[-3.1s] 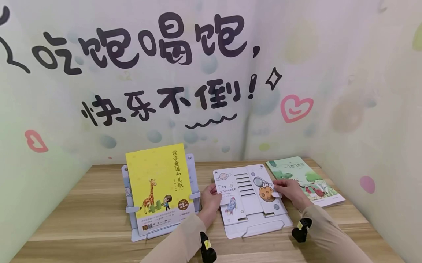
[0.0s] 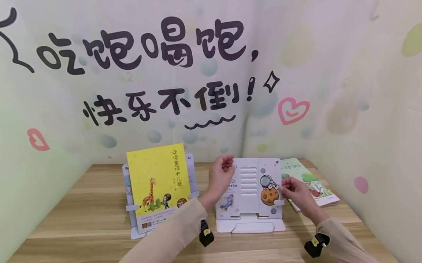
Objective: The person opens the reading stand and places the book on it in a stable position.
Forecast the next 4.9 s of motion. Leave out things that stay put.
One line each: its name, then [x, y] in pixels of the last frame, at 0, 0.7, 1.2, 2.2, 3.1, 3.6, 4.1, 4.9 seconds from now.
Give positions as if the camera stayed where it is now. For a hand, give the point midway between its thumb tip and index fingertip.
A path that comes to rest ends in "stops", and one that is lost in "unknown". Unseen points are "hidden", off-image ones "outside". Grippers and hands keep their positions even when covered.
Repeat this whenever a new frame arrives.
white astronaut-print reading stand: [249, 191] [247, 193] [247, 193] [249, 209] [244, 212] [244, 210] [239, 205] [237, 206]
left hand: [232, 162] [260, 162] [266, 166] [267, 185] [258, 194] [257, 191] [250, 186] [243, 187]
right hand: [279, 186] [277, 194] [277, 199] [281, 192] [279, 196] [283, 194] [283, 196] [264, 218]

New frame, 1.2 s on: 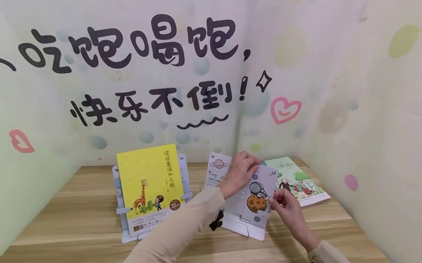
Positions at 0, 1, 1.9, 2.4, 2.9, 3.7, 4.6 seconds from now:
white astronaut-print reading stand: [240, 193] [242, 209] [237, 212] [237, 210] [233, 205] stops
left hand: [259, 165] [259, 185] [251, 194] [250, 191] [243, 186] [236, 187] [242, 187]
right hand: [270, 198] [273, 191] [272, 194] [276, 193] [276, 195] [257, 217] [252, 221]

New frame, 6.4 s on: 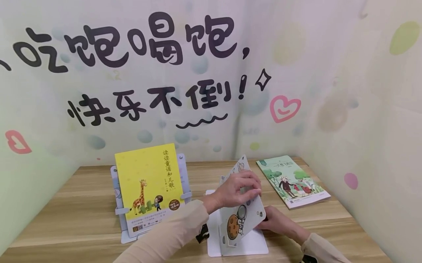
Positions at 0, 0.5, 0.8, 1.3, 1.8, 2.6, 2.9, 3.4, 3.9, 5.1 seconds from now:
white astronaut-print reading stand: [240, 207] [241, 208] [241, 208] [239, 206] [239, 205] [243, 196] [243, 191] [239, 187] stops
left hand: [258, 193] [261, 194] [261, 194] [248, 165] [233, 169] [219, 170] [213, 176] [208, 184] [207, 189] [257, 204]
right hand: [250, 222] [252, 222] [252, 222] [248, 233] [245, 231] [274, 209] [277, 194] [269, 179] [264, 173] [315, 184]

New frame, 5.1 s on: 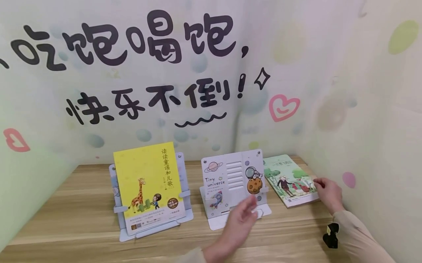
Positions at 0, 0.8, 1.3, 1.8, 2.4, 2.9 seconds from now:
green illustrated book: [291, 178] [291, 178] [291, 181] [293, 181] [298, 185] [306, 181]
left hand: [255, 202] [281, 199] [283, 197] [290, 197] [290, 206] [292, 207]
right hand: [313, 183] [315, 194] [314, 196] [316, 197] [317, 194] [317, 190]

